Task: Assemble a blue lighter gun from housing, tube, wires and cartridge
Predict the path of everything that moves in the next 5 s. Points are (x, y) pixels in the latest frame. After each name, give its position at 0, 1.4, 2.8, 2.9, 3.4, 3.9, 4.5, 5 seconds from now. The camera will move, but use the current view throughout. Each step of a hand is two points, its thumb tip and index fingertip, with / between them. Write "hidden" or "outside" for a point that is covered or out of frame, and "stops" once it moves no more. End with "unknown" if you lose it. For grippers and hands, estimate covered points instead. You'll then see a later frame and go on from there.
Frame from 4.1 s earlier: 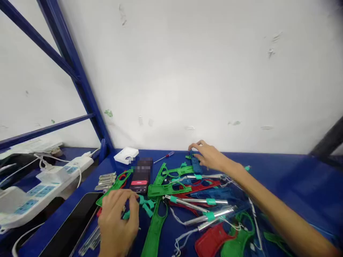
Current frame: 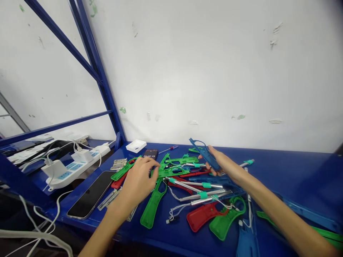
blue lighter housing half: (206, 155) (205, 156) (204, 151) (206, 148) (208, 145) (209, 145) (210, 145) (207, 146)
silver tube with teal collar and white wires: (183, 185) (183, 185) (183, 185) (183, 185) (183, 185) (187, 180) (177, 154) (174, 139)
small teal plastic piece: hidden hidden (148, 140) (137, 147) (158, 176) hidden hidden hidden
left hand: (161, 170)/(159, 163) (189, 157)/(188, 148) (150, 142)/(148, 137) (143, 148)/(141, 143) (168, 176)/(166, 170) (181, 183)/(178, 175) (168, 157)/(165, 150) (168, 143)/(165, 136)

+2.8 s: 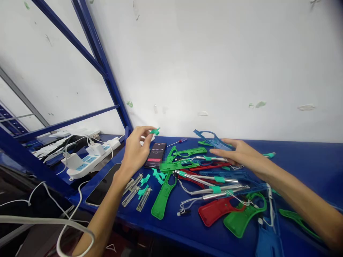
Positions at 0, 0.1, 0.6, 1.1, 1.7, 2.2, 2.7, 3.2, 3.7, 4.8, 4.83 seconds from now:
blue lighter housing half: (215, 143) (218, 140) (220, 137) (221, 137) (222, 137) (219, 137) (223, 141) (220, 148) (217, 148) (214, 151) (214, 151)
silver tube with teal collar and white wires: (193, 178) (193, 178) (193, 178) (197, 173) (185, 147) (182, 131) (176, 129) (180, 134) (180, 135) (177, 136) (176, 136)
small teal plastic piece: (155, 132) (144, 140) (166, 168) hidden hidden hidden hidden hidden hidden hidden hidden
left hand: (157, 134)/(155, 129) (150, 140)/(148, 136) (177, 169)/(174, 163) (190, 176)/(188, 168) (176, 150)/(173, 143) (176, 135)/(173, 128) (170, 133)/(167, 126) (175, 138)/(172, 131) (176, 140)/(174, 133) (173, 140)/(170, 133) (173, 139)/(170, 133)

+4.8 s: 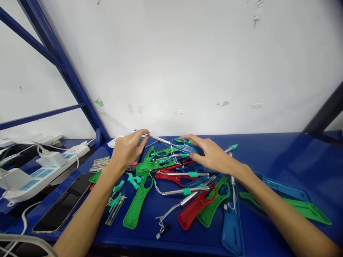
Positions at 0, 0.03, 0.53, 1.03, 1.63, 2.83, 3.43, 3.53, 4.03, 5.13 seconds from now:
blue lighter housing half: (188, 148) (188, 149) (184, 150) (183, 152) (183, 151) (182, 150) (188, 159) (188, 160) (188, 162) (198, 151)
silver tube with teal collar and white wires: (153, 136) (153, 136) (151, 136) (150, 137) (148, 137) (146, 139) (149, 141) stops
right hand: (184, 155)/(182, 145) (183, 155)/(181, 145) (179, 155)/(176, 145) (175, 158)/(173, 155) (176, 155)/(174, 153) (177, 152)/(176, 153) (178, 145)/(169, 153) (178, 145)/(168, 152) (176, 168)/(169, 154) (184, 149)/(181, 148)

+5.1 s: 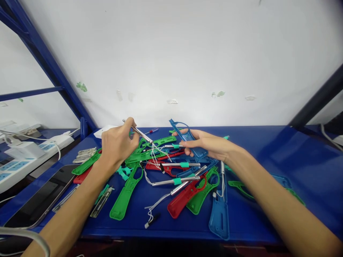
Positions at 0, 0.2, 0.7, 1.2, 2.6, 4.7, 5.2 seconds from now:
blue lighter housing half: (190, 141) (189, 144) (187, 145) (184, 153) (182, 147) hidden (207, 130)
silver tube with teal collar and white wires: (138, 131) (138, 131) (138, 131) (144, 130) (156, 138) hidden (188, 117)
blue lighter housing half: hidden hidden hidden hidden hidden (198, 146) (181, 125)
left hand: (136, 132)/(130, 127) (136, 132)/(130, 127) (137, 131)/(131, 127) (141, 131)/(135, 126) (151, 138)/(148, 131) (194, 154)/(192, 146) (173, 138)/(171, 129)
right hand: (176, 140)/(173, 139) (174, 138)/(173, 142) (179, 125)/(173, 145) (172, 131)/(167, 152) (164, 148)/(168, 156) unknown

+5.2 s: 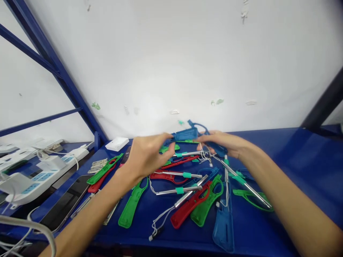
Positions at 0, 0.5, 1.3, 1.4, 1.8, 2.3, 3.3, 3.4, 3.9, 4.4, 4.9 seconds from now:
blue lighter housing half: (207, 138) (215, 165) (203, 161) (206, 158) (209, 151) (209, 151) (211, 153) hidden hidden hidden hidden
silver tube with teal collar and white wires: (188, 127) (183, 137) (175, 155) (176, 156) (176, 156) (174, 157) (171, 122) (164, 130) (157, 139) (150, 136) (136, 131)
blue lighter housing half: (181, 135) (183, 152) (168, 143) (164, 141) (167, 144) (170, 147) (171, 150) (172, 151) (173, 149) (168, 141) (189, 150)
small teal plastic piece: hidden hidden hidden hidden hidden hidden hidden hidden (160, 156) (145, 148) (128, 142)
left hand: (174, 148)/(171, 139) (176, 164)/(177, 156) (165, 152)/(164, 143) (162, 150)/(161, 141) (165, 153)/(163, 144) (166, 157)/(165, 148) (167, 158)/(166, 150) (168, 160)/(167, 151) (171, 154)/(168, 146) (161, 138)/(162, 138) (143, 129)/(146, 128)
right hand: (192, 139)/(191, 140) (188, 166)/(187, 166) (189, 159)/(190, 159) (192, 156)/(193, 155) (196, 146)/(196, 143) (187, 162)/(188, 158) (183, 133)/(181, 134) (177, 140)/(175, 141) (172, 147)/(171, 147) (172, 146)/(173, 146) (177, 141)/(178, 140)

